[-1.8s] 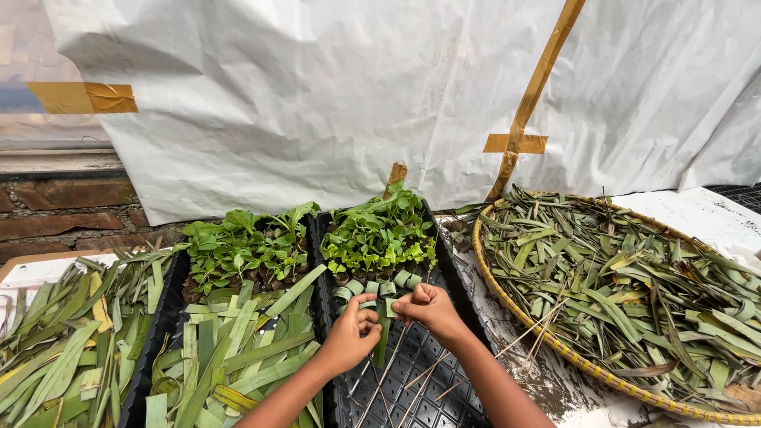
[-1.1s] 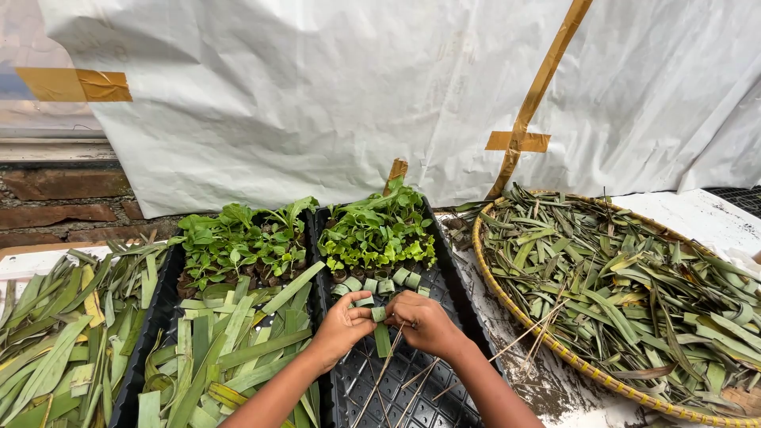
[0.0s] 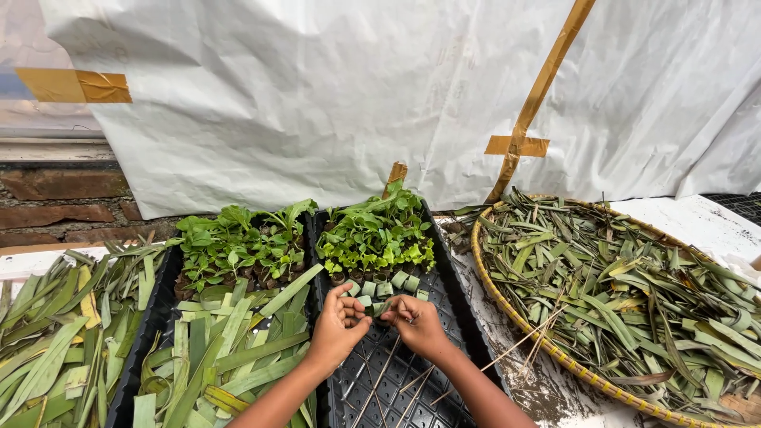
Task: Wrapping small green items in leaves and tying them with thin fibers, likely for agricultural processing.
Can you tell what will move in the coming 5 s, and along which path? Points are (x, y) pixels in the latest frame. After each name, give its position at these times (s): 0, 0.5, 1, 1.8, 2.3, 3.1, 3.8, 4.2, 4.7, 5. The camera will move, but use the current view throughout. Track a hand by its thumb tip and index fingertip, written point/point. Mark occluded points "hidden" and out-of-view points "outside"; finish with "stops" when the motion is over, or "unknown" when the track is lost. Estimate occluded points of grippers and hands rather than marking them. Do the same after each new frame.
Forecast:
green leaf strip: (376, 311) (383, 310) (383, 322) (392, 337) (393, 331) (388, 320) (389, 293) (390, 299) (390, 302) (392, 308)
thin brown stick: hidden hidden hidden (410, 282) (422, 272) (420, 283) (445, 285) (389, 282) hidden hidden
left hand: (369, 319)/(354, 287) (378, 323)/(363, 293) (377, 330)/(371, 310) (372, 344)/(389, 325) (392, 343)/(392, 321) (386, 331)/(378, 310) (386, 302)/(372, 286) (391, 306)/(374, 294) (384, 300)/(370, 283) (388, 304)/(385, 292)
right hand: (390, 315)/(412, 319) (385, 316)/(415, 314) (390, 313)/(423, 310) (392, 329)/(416, 321) (395, 324)/(418, 312) (392, 324)/(422, 313) (417, 284)/(398, 290) (397, 296)/(395, 305) (399, 298)/(398, 308) (395, 303)/(398, 315)

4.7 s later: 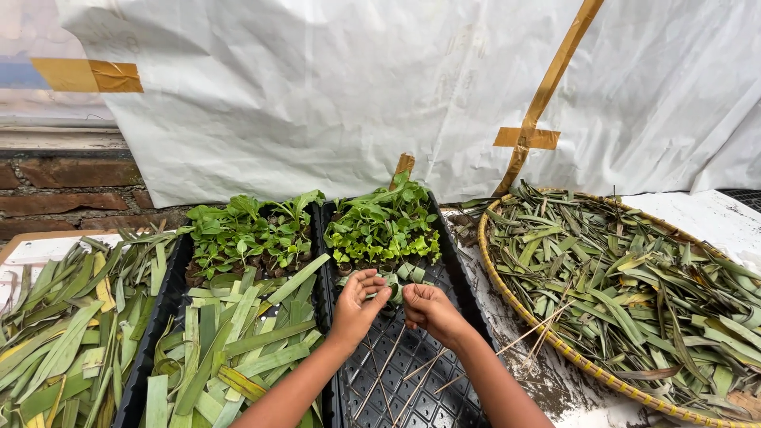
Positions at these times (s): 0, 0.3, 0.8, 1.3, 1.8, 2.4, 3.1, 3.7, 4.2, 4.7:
left hand: (388, 290)/(374, 272) (392, 294)/(389, 282) (389, 299)/(391, 283) (385, 298)/(390, 282) (386, 293)/(389, 282) (388, 298)/(389, 276) (385, 296)/(387, 279) (390, 302)/(382, 276) (393, 300)/(391, 279) (384, 295)/(389, 272)
right hand: (403, 288)/(401, 298) (399, 293)/(401, 304) (393, 294)/(394, 304) (391, 296)/(396, 309) (396, 297)/(397, 302) (391, 303)/(396, 309) (394, 303)/(389, 303) (403, 303)/(397, 296) stops

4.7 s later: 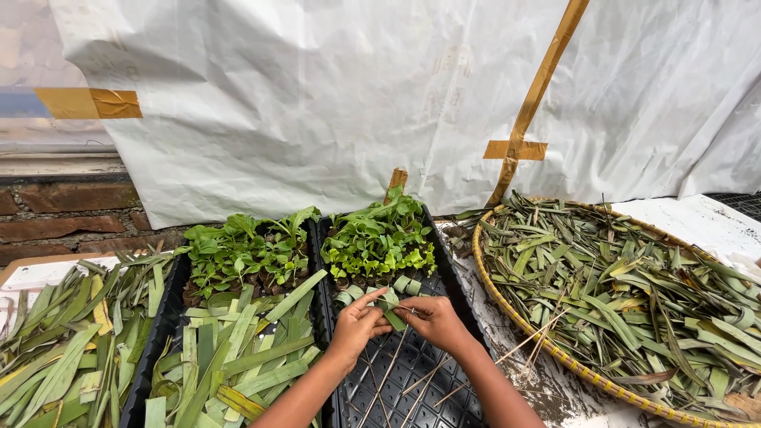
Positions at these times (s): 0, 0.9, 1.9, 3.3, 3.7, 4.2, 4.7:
thin brown stick: hidden hidden hidden hidden (439, 295) (440, 317) (439, 319)
left hand: (382, 310)/(385, 287) (380, 303)/(388, 298) (392, 314)/(391, 293) (391, 317)/(377, 285) (380, 304)/(366, 284) (381, 304)/(368, 287) (380, 303)/(370, 290)
right hand: (397, 315)/(391, 309) (396, 335)/(392, 313) (391, 319)/(401, 324) (395, 307)/(398, 315) (423, 286)/(408, 301) (399, 302)/(398, 293) (393, 308)/(397, 307)

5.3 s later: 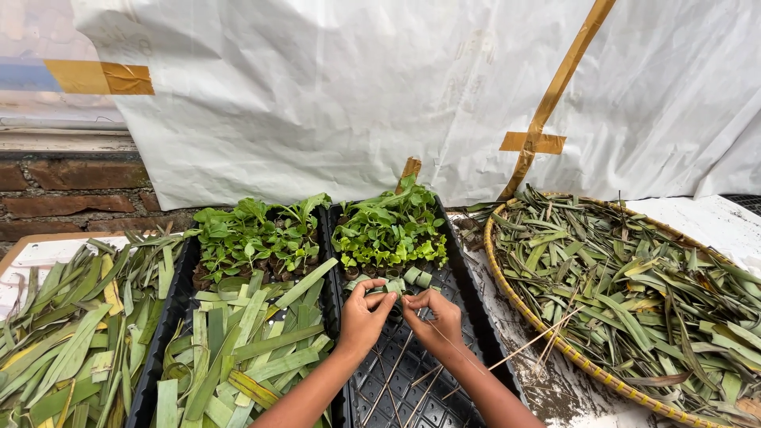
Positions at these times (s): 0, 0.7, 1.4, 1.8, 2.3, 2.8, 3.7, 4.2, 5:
thin brown stick: (442, 335) (457, 335) (444, 337) (453, 308) (458, 309) (458, 337) (448, 292) stops
right hand: (402, 303)/(410, 309) (402, 301)/(413, 308) (402, 303)/(412, 310) (402, 300)/(415, 303) (403, 298)/(417, 303) (404, 300)/(413, 308) (409, 294)/(418, 295) (410, 295)/(419, 296) (405, 302)/(420, 301)

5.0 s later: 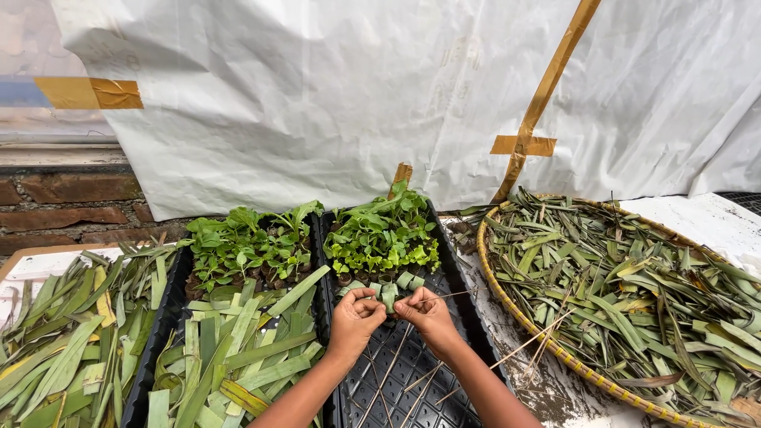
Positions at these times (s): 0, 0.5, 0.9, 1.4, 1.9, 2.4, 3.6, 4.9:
right hand: (396, 308)/(411, 307) (397, 307)/(408, 307) (398, 309)/(413, 309) (397, 307)/(411, 308) (399, 305)/(403, 297) (399, 301)/(407, 288) (395, 305)/(402, 291) (401, 293)/(400, 300)

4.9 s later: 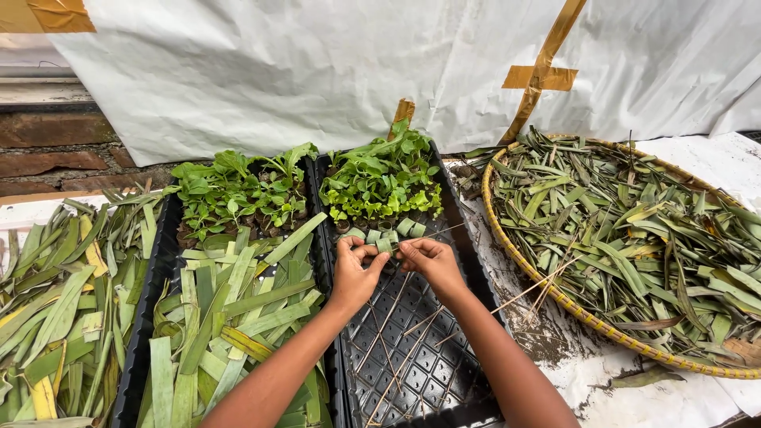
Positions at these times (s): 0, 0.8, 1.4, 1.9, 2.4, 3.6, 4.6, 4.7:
thin brown stick: (435, 234) (434, 220) (419, 214) hidden hidden hidden hidden hidden
left hand: (385, 254)/(364, 242) (386, 256)/(365, 244) (393, 255)/(370, 245) (390, 255)/(369, 252) (377, 248)/(359, 248) (385, 250)/(370, 245) (369, 247)/(367, 243) (368, 246)/(366, 241)
right hand: (402, 241)/(400, 249) (401, 242)/(400, 252) (403, 245)/(407, 232) (402, 246)/(401, 244) (415, 252)/(399, 240) (404, 251)/(402, 250) (416, 263)/(422, 257) (415, 260)/(414, 258)

